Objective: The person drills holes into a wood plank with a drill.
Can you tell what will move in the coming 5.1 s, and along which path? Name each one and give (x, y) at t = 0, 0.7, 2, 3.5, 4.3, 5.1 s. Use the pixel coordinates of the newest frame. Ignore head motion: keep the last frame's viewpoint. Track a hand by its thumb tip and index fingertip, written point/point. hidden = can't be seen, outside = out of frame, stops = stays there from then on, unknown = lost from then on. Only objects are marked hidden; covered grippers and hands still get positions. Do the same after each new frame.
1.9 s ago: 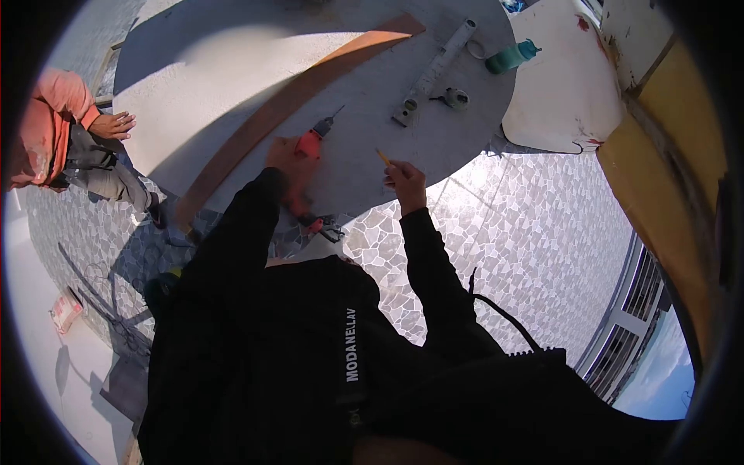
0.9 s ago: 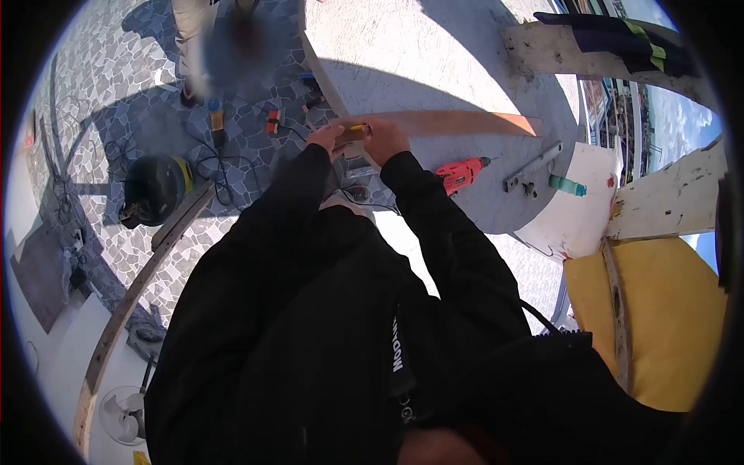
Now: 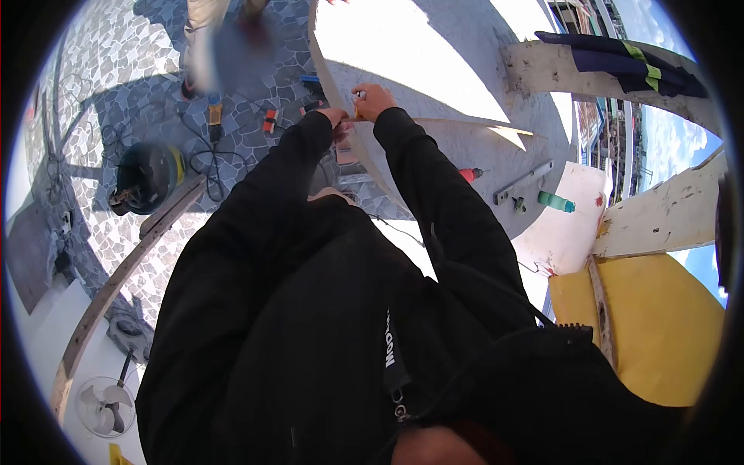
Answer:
red electric drill: (467, 176) (467, 176) (467, 176) (457, 183) (426, 185) (395, 177)
yellow pencil: (356, 107) (366, 101) (467, 148) (472, 193) stops
left hand: (343, 113)/(347, 117) (342, 107)/(348, 115) (335, 119)/(330, 119) stops
right hand: (354, 99)/(354, 92) (356, 95)/(356, 90) (464, 150)/(463, 149) (439, 209)/(464, 196) (417, 227)/(419, 210) (397, 217)/(408, 188)

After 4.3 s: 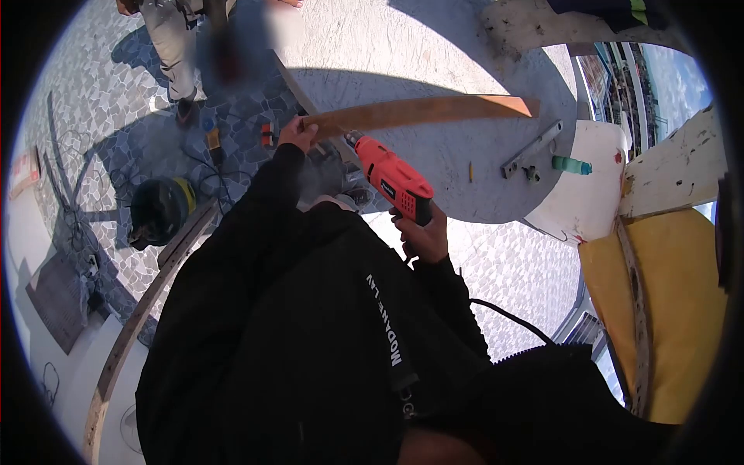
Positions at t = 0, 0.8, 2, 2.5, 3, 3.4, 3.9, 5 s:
red electric drill: (395, 178) (355, 177) (350, 173) (348, 175) (339, 172) (360, 150) (357, 172) (367, 169)
right hand: (401, 221)/(402, 202) (380, 214)/(388, 181) (378, 208)/(380, 172) (377, 208)/(379, 171) (373, 210)/(376, 165) (392, 183)/(393, 153) (375, 212)/(383, 176) (379, 210)/(390, 182)

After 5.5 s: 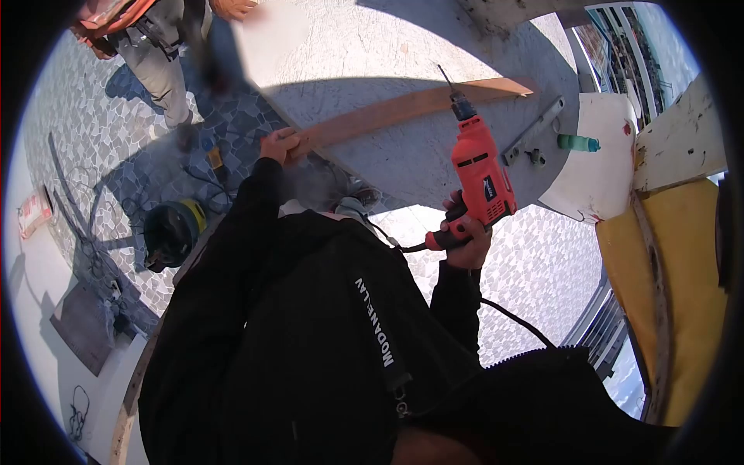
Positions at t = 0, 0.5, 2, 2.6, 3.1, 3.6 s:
long thin wood plank: (398, 110) (408, 92) (404, 106) (394, 111) (383, 115) (416, 106)
red electric drill: (481, 172) (487, 163) (438, 158) stops
yellow pencil: hidden hidden (480, 155) (313, 139) (303, 151) hidden
left hand: (293, 134)/(296, 129) (279, 133)/(289, 132) (296, 143)/(293, 137) (303, 145)/(299, 134) stops
right hand: (468, 220)/(469, 191) (468, 192)/(480, 180) (478, 158)/(478, 159) (313, 137)/(312, 133) (302, 145)/(308, 142) (301, 145)/(309, 138)

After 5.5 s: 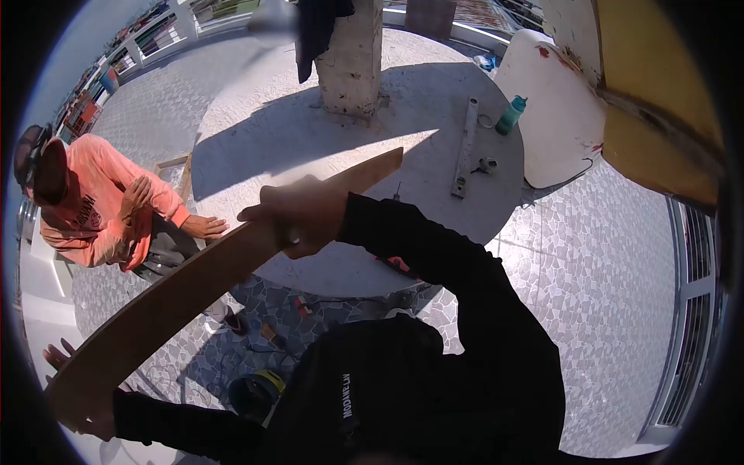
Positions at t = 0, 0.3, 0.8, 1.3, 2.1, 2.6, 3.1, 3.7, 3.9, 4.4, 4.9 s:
long thin wood plank: (238, 252) (293, 252) (337, 224) (338, 238) (334, 229) (331, 233) (333, 234) (333, 233) (332, 234) (333, 234) (324, 241)
red electric drill: (398, 263) (398, 263) (388, 234) (383, 236) (313, 271) (302, 292) stops
left hand: (77, 411)/(68, 387) (159, 371)/(160, 361) (266, 311)/(270, 305) (296, 304)/(293, 300) (306, 298)/(303, 289) (307, 298)/(303, 289) (308, 297)/(304, 288) (308, 296)/(305, 288) (308, 297)/(304, 288) (308, 296)/(305, 287) (309, 301)/(300, 293)
right hand: (292, 248)/(249, 216) (335, 229)/(303, 218) (384, 254)/(396, 217) (396, 263)/(390, 223) (337, 287)/(330, 271) (322, 306)/(315, 293) (322, 305)/(316, 292) (322, 305)/(315, 292) (320, 305)/(314, 293) (321, 304)/(313, 292) (315, 292)/(303, 277)

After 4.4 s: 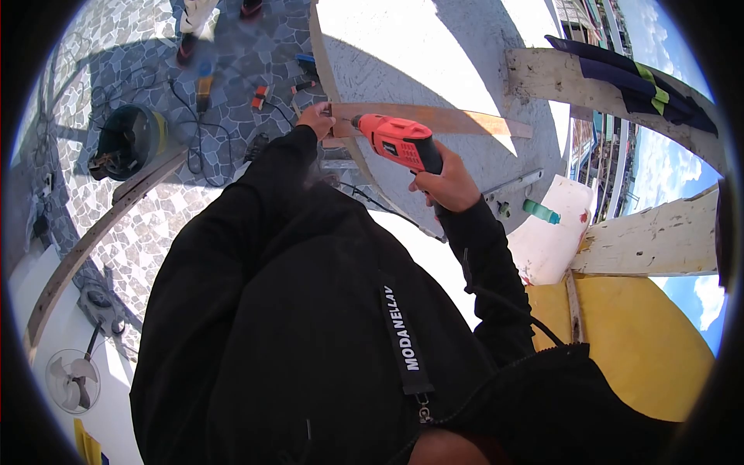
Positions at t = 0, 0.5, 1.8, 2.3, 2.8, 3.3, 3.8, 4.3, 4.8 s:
red electric drill: (401, 141) (398, 134) (396, 133) (383, 137) (385, 131) (383, 129) (370, 130) (376, 129) (376, 134)
left hand: (334, 118)/(337, 106) (337, 127)/(331, 107) (339, 129)/(333, 99) (331, 131)/(333, 97) (331, 133)/(331, 101) (332, 133)/(333, 102) (334, 136)/(336, 104) (329, 134)/(330, 102) (330, 134)/(324, 119)
right hand: (419, 181)/(413, 157) (423, 163)/(421, 135) (420, 165)/(421, 135) (416, 167)/(409, 132) (417, 160)/(411, 130) (417, 157)/(409, 128) (404, 157)/(398, 128) (400, 161)/(398, 130) (405, 167)/(401, 131)

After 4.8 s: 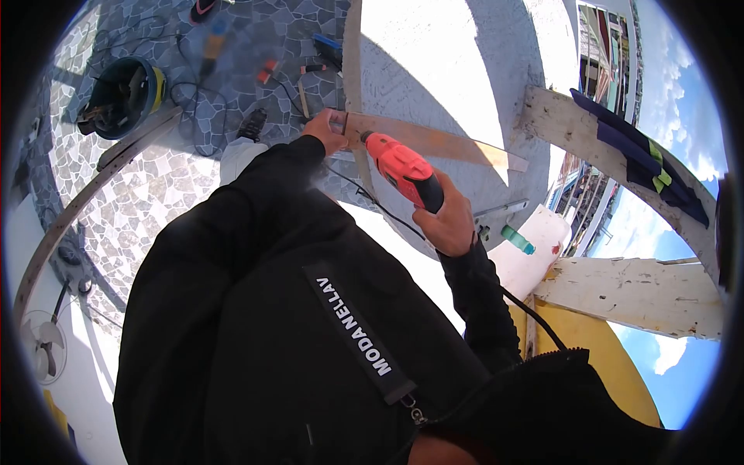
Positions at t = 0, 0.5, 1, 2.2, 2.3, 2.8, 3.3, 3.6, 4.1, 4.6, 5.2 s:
red electric drill: (402, 169) (403, 166) (405, 165) (388, 172) (388, 166) (414, 164) (391, 161) (418, 156) (442, 191) (520, 272) (480, 213)
left hand: (344, 141)/(339, 122) (345, 141)/(338, 125) (347, 140)/(339, 124) (351, 140)/(341, 126) (354, 140)/(342, 127) (349, 139)/(341, 126) (352, 141)/(341, 127) (349, 140)/(341, 125) (344, 140)/(338, 124) (349, 131)/(353, 128) (337, 110)/(335, 96)
right hand: (424, 209)/(427, 171) (422, 204)/(426, 171) (421, 204)/(423, 179) (407, 210)/(414, 174) (409, 203)/(413, 167) (425, 204)/(427, 188) (411, 195)/(415, 160) (429, 191)/(429, 176) (440, 234)/(445, 209) (490, 311)/(501, 278) (451, 224)/(479, 220)

